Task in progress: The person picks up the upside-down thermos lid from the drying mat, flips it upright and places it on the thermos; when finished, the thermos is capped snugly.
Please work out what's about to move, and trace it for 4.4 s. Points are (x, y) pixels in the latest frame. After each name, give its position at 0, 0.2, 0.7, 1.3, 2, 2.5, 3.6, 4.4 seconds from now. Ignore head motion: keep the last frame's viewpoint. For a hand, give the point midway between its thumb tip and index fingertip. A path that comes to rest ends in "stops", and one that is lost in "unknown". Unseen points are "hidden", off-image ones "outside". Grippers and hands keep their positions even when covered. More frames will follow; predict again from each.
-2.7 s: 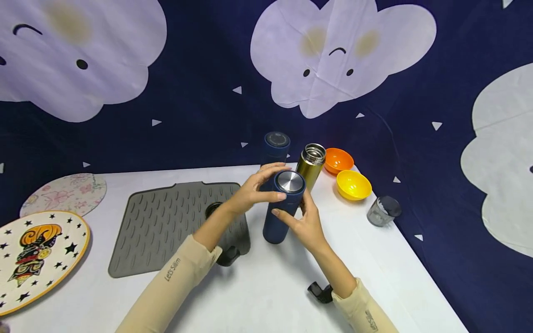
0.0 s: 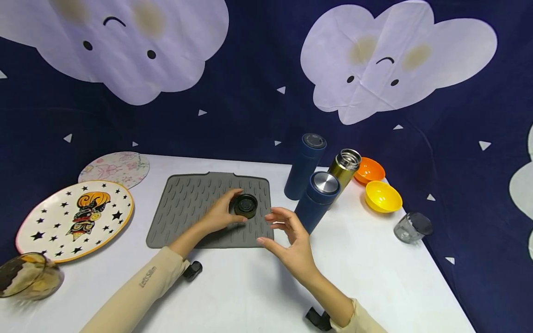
gold thermos lid with black interior: (245, 205) (245, 206) (245, 205) (247, 211) (256, 223) (254, 224) (352, 144) (354, 151)
left hand: (245, 205) (246, 205) (248, 206) (252, 213) (253, 214) (267, 228) (361, 146) (355, 156)
right hand: (267, 225) (262, 222) (260, 217) (261, 212) (259, 226) (262, 231) (363, 172) (340, 168)

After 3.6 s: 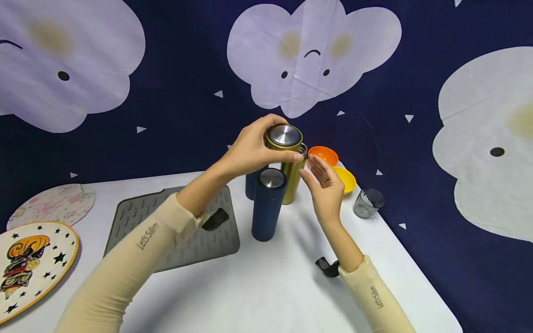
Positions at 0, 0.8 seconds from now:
gold thermos lid with black interior: (284, 141) (299, 144)
right hand: (308, 163) (291, 161)

